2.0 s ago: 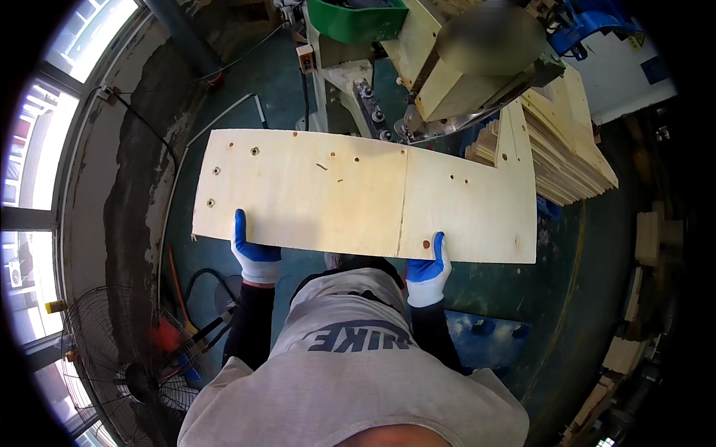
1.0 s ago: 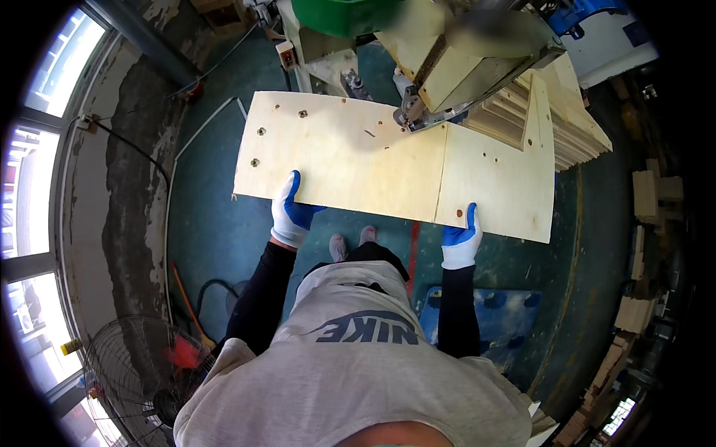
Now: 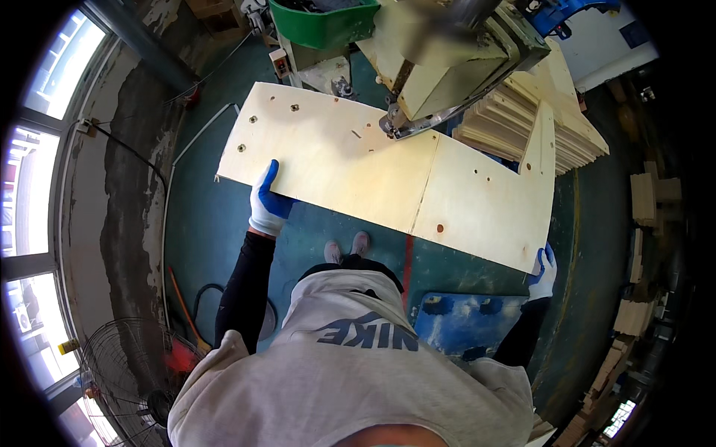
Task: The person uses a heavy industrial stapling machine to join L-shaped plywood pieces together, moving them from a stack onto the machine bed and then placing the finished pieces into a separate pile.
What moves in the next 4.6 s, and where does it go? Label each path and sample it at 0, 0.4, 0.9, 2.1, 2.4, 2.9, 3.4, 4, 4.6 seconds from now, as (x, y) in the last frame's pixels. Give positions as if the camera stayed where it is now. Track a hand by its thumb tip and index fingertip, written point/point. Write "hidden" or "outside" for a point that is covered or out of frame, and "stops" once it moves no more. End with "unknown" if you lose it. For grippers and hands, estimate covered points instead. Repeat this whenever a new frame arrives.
L-shaped plywood panel with knots: (423, 184) (351, 211) (352, 185) (353, 165) (299, 191) (261, 200) (268, 186) stops
left hand: (269, 165)/(280, 155) (190, 210)/(200, 196) (190, 189)/(200, 175) (281, 184)/(291, 175) (218, 207)/(231, 192) (203, 218)/(212, 204) (222, 200)/(205, 187) stops
right hand: (544, 250)/(542, 241) (493, 239)/(492, 243) (494, 217)/(497, 220) (500, 192)/(496, 190) (460, 194)/(455, 190) (398, 200)/(396, 195) (402, 184)/(401, 175) (402, 190)/(401, 182) (322, 231)/(315, 217)

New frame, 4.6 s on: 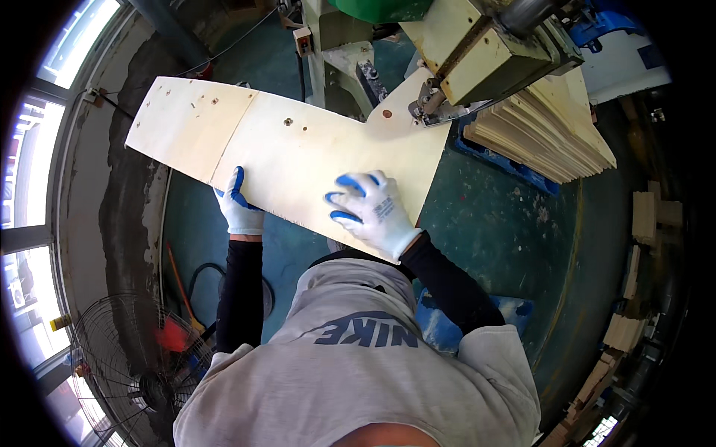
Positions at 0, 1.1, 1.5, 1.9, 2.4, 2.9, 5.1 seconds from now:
L-shaped plywood panel with knots: (288, 162) (290, 171) (236, 209) (224, 215) (219, 217) (201, 217) (608, 108)
left hand: (241, 170)/(226, 156) (232, 165)/(218, 151) (159, 176)/(162, 161) (147, 195)/(156, 185) (155, 199)/(163, 191) (159, 194)/(163, 187) (556, 98)/(547, 88)
right hand: (344, 209)/(338, 194) (535, 142)/(536, 136) (429, 157)/(408, 147) (383, 148)/(378, 149) (381, 146)/(376, 146) (391, 142)/(385, 141) (595, 117)/(598, 116)

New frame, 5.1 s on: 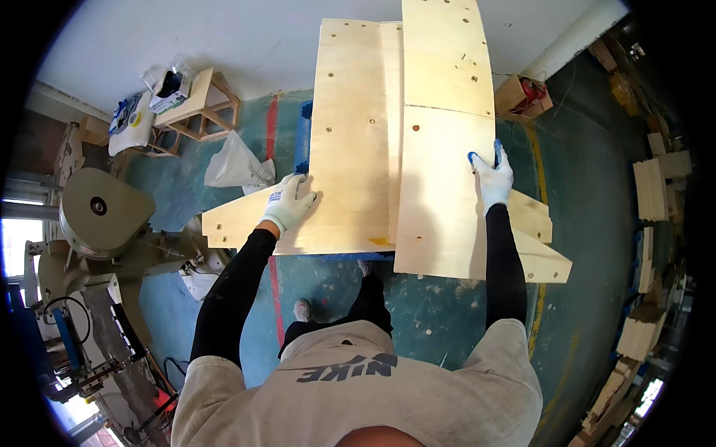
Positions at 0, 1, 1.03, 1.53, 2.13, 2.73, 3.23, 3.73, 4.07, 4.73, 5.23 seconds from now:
L-shaped plywood panel with knots: (444, 168) (214, 391) stops
plain L-shaped plywood panel: hidden outside outside outside outside outside outside outside (200, 426) (214, 411) (191, 404)
left hand: (315, 195)/(303, 177) (266, 399)/(259, 400) (258, 417)/(253, 420) outside outside outside outside (208, 437)/(209, 431) (188, 434)/(191, 428) (204, 399)/(211, 400) (175, 382)/(176, 377)
right hand: (475, 158)/(491, 145) (264, 266)/(262, 253) (253, 288)/(250, 276) (245, 444)/(243, 442) outside outside (211, 444)/(203, 440) (168, 413)/(163, 400) (230, 363)/(241, 348) (255, 403)/(255, 397) (231, 414)/(231, 406)

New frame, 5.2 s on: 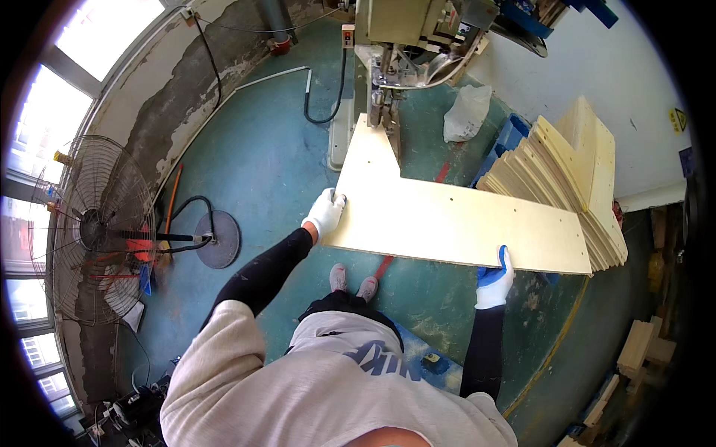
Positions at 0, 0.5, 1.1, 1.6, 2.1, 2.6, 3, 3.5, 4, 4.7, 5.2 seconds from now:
plain L-shaped plywood panel: (420, 220) (416, 232) (390, 271) (410, 275) (423, 262) (426, 261) (431, 260) (434, 232) (426, 152) (429, 161) (430, 162)
left hand: (344, 193)/(337, 192) (335, 217)/(325, 203) (314, 280)/(297, 259) (327, 259)/(318, 235) (339, 242)/(331, 214) (343, 235)/(340, 205) (340, 228)/(339, 200) (342, 197)/(341, 173) (347, 125)/(347, 110) (351, 142)/(348, 125) (350, 150)/(344, 130)
right hand: (507, 248)/(501, 242) (514, 258)/(505, 247) (486, 285)/(471, 265) (507, 308)/(495, 288) (517, 306)/(505, 286) (523, 304)/(511, 286) (527, 307)/(516, 288) (527, 277)/(517, 261) (520, 210)/(509, 200) stops

